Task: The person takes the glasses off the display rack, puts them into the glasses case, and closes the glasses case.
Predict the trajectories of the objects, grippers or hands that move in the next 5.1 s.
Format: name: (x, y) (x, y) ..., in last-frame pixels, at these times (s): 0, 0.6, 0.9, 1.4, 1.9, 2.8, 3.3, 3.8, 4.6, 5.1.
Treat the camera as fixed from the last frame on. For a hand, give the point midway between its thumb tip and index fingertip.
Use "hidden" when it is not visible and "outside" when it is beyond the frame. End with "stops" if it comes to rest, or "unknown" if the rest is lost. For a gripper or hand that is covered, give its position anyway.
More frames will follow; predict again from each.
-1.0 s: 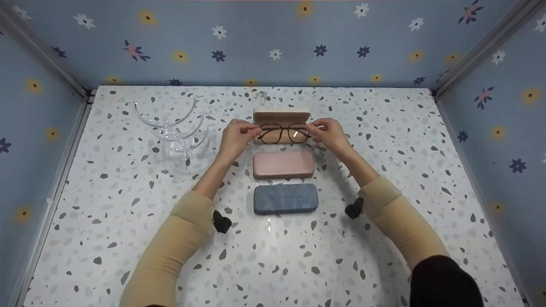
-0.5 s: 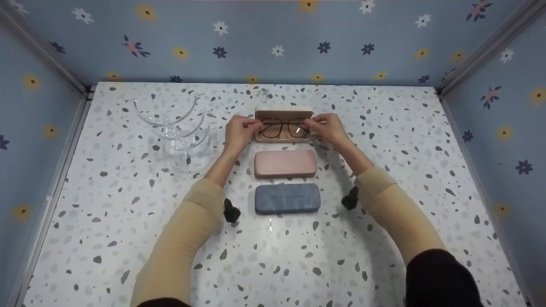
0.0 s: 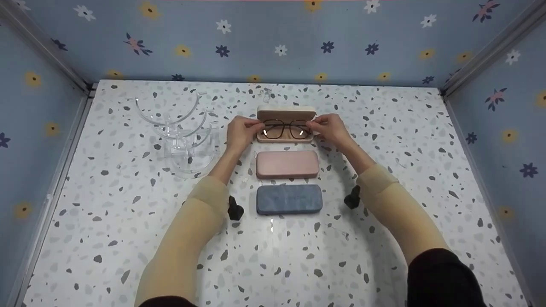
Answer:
left hand: (257, 120) (257, 120) (257, 121) (253, 118) (253, 109) (255, 108) (257, 110) (258, 110) (257, 113) (257, 115)
right hand: (301, 122) (301, 123) (301, 122) (304, 120) (307, 108) (302, 113) (301, 112) (302, 116) stops

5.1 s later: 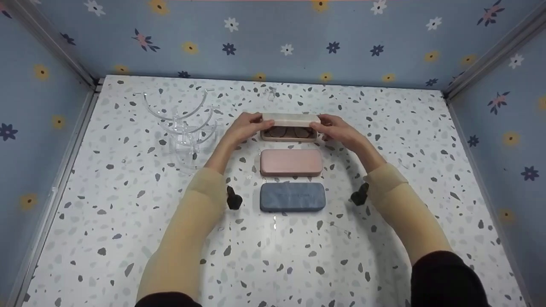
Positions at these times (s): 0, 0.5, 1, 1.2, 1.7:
right hand: (308, 116) (304, 119) (302, 124) stops

